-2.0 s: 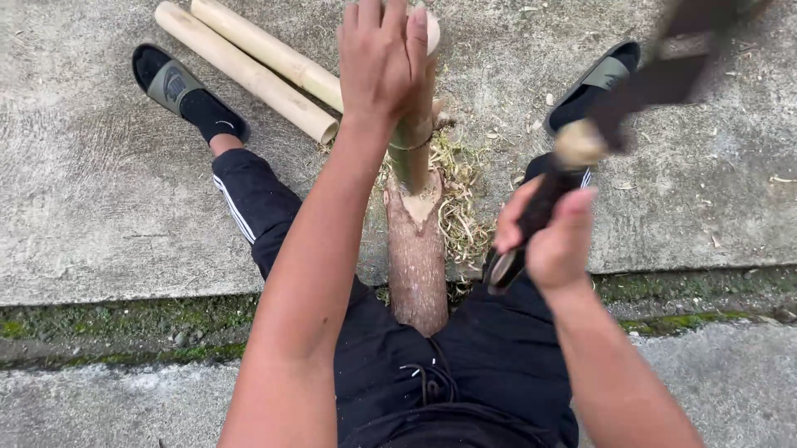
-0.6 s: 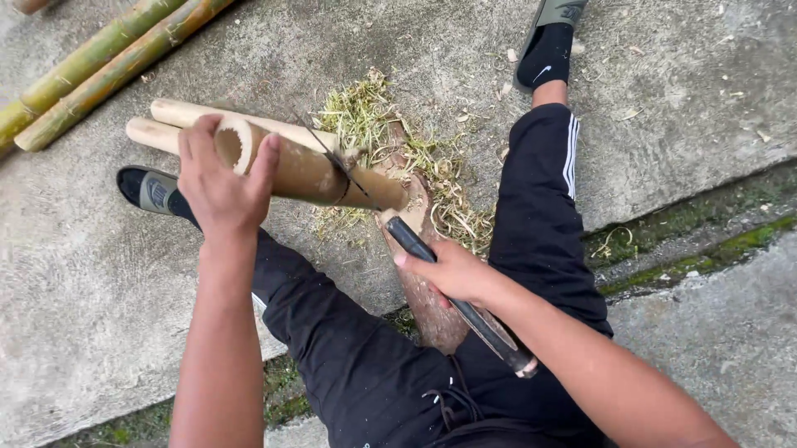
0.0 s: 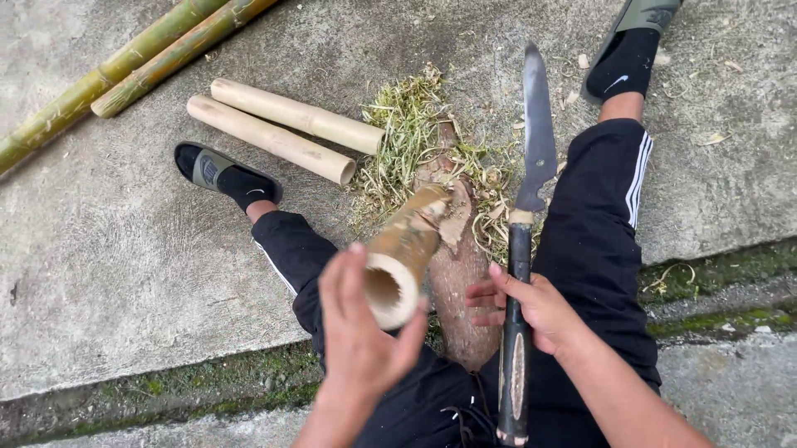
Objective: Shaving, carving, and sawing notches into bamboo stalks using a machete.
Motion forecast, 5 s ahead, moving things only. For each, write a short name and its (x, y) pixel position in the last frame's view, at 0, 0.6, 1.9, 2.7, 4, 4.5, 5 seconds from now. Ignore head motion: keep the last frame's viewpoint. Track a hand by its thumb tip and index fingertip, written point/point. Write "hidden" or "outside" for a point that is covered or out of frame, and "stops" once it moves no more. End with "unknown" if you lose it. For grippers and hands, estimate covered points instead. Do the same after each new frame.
black-handled machete: (523, 221) (530, 234) (537, 219) (457, 216) (437, 218) (421, 225) (438, 204)
short green-brown bamboo section: (408, 243) (481, 295) (485, 289) (374, 169) (340, 192) (347, 183) (365, 162)
left hand: (420, 299)/(354, 249) (424, 310)/(413, 289) (444, 408)/(427, 340) (368, 108)/(332, 76) (309, 106)/(293, 88) (347, 103)/(326, 85) (379, 114)/(336, 78)
right hand: (495, 262)/(483, 284) (524, 302)/(523, 306) (512, 306)/(521, 313) (445, 262)/(455, 273) (441, 235)/(464, 277) (425, 288)/(438, 282) (459, 272)/(476, 292)

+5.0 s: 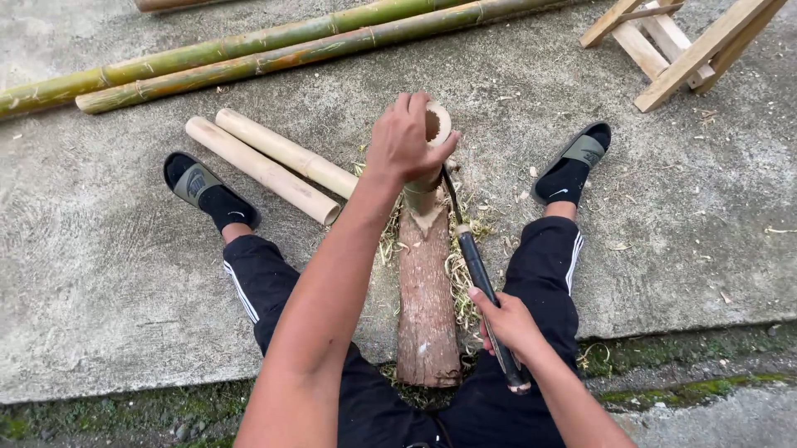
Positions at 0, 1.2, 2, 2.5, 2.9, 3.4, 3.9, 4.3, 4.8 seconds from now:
black-handled machete: (462, 229) (456, 211) (520, 203) (461, 231) (452, 230) (466, 221) (460, 227) (456, 231) (516, 164)
short green-brown bamboo section: (426, 172) (416, 176) (426, 164) (434, 167) (425, 164) (425, 160) (423, 163) (417, 167) (413, 158)
left hand: (454, 135)/(423, 103) (411, 117)/(406, 109) (427, 100)/(409, 75) (452, 101)/(424, 100) (442, 91)/(421, 102) (446, 97)/(431, 109) (430, 91)/(412, 82) (429, 91)/(409, 78) (420, 85)/(405, 100)
right hand: (471, 291)/(481, 314) (470, 258)/(464, 294) (488, 254)/(469, 276) (467, 270)/(466, 310) (460, 273)/(453, 309) (475, 277)/(459, 321) (713, 263)/(623, 194) (458, 254)/(461, 296) (500, 243)/(475, 253)

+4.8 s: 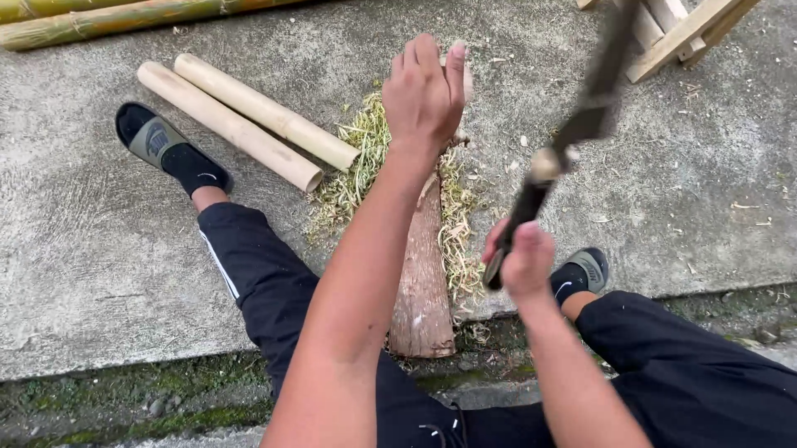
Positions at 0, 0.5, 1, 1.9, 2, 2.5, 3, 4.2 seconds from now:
black-handled machete: (558, 147) (452, 203) (482, 205) (488, 229) (490, 225) (485, 230) (498, 237) (458, 310)
short green-brown bamboo section: (440, 131) (440, 132) (433, 151) (436, 216) (436, 213) (433, 220) (436, 267) (363, 246)
left hand: (461, 47)/(436, 63) (462, 52)/(441, 70) (448, 95)/(408, 81) (400, 251)/(370, 224) (400, 250)/(370, 224) (406, 266)/(375, 236) (442, 376)/(444, 314) (351, 248)/(351, 247)
right hand: (537, 231)/(497, 239) (453, 245)/(450, 285) (473, 267)/(465, 297) (446, 309)/(459, 315) (447, 309)/(463, 317) (448, 321)/(461, 328) (481, 318)/(483, 315) (484, 363)/(512, 362)

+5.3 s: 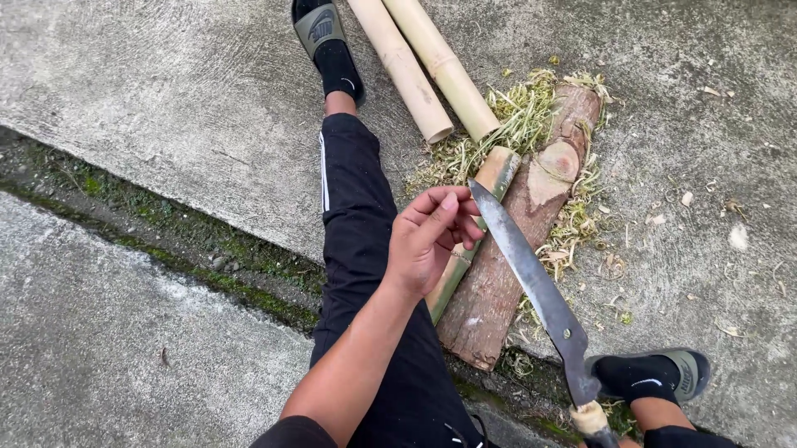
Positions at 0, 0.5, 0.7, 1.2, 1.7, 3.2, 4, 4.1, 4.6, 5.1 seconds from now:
black-handled machete: hidden hidden hidden (709, 312) (773, 298) (782, 278) (536, 274) (529, 288) (493, 273) (625, 137)
short green-brown bamboo section: (471, 236) (471, 236) (471, 236) (467, 234) (471, 221) (643, 179) (592, 126) (579, 138) (609, 131) (611, 141)
left hand: (446, 201)/(464, 196) (447, 212)/(464, 200) (454, 202)/(471, 196) (471, 264)/(437, 231) (461, 285)/(428, 246) (603, 149)/(651, 127) (590, 105)/(592, 34) (579, 102)/(576, 33) (585, 90)/(580, 16) (570, 168)/(571, 103)

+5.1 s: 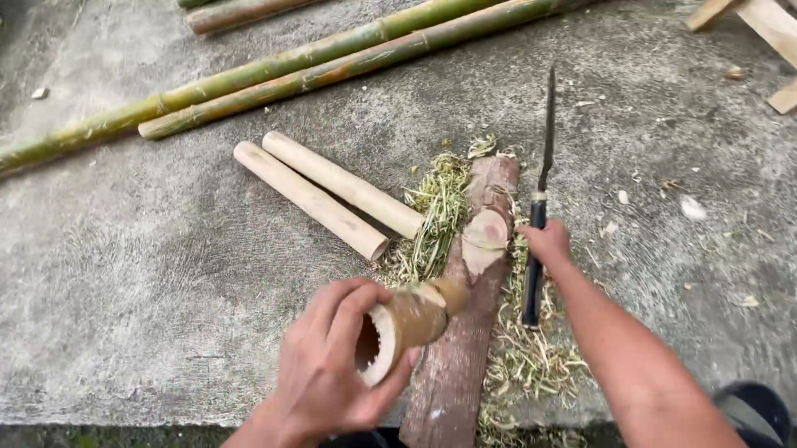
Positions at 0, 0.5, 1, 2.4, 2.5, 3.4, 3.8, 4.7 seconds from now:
black-handled machete: (540, 194) (501, 117) (531, 159) (531, 382) (524, 386) (524, 379) (521, 370) (522, 373)
short green-brown bamboo section: (413, 319) (417, 256) (420, 227) (533, 312) (542, 320) (562, 311) (551, 294) (547, 313)
bark-covered wooden log: (471, 292) (479, 265) (492, 293) stops
left hand: (409, 341)/(377, 288) (396, 275)/(395, 270) (424, 248)/(402, 220) (552, 326)/(538, 267) (554, 329)/(547, 270) (531, 311)/(521, 252) (507, 283)/(495, 232) (508, 296)/(503, 240)
right hand: (518, 228)/(535, 234) (491, 146)/(506, 149) (524, 192)/(544, 187) (536, 406)/(519, 435) (532, 409)/(518, 426) (529, 402)/(517, 435) (532, 402)/(518, 408) (525, 392)/(521, 434)

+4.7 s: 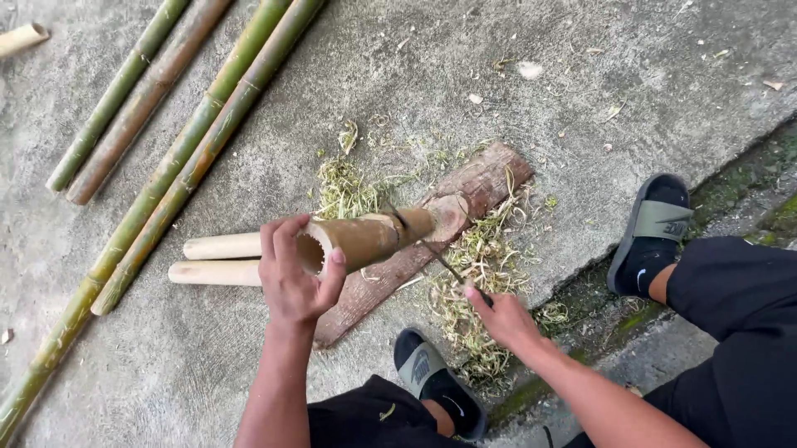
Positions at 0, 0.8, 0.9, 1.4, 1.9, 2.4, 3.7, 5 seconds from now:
black-handled machete: (461, 280) (425, 279) (445, 281) (424, 279) (440, 277) (431, 279) (429, 273) (425, 273)
left hand: (334, 245)/(302, 211) (337, 243)/(302, 213) (334, 245)/(297, 216) (331, 242)/(285, 214) (334, 245)/(287, 217) (330, 243)/(285, 217) (338, 229)/(286, 202) (345, 235)/(307, 209)
right hand: (468, 293)/(489, 324) (440, 296)/(454, 294) (452, 292)/(461, 309) (437, 295)/(452, 310) (452, 294)/(462, 317) (449, 303)/(464, 320) (442, 293)/(457, 319) (442, 294)/(459, 311)

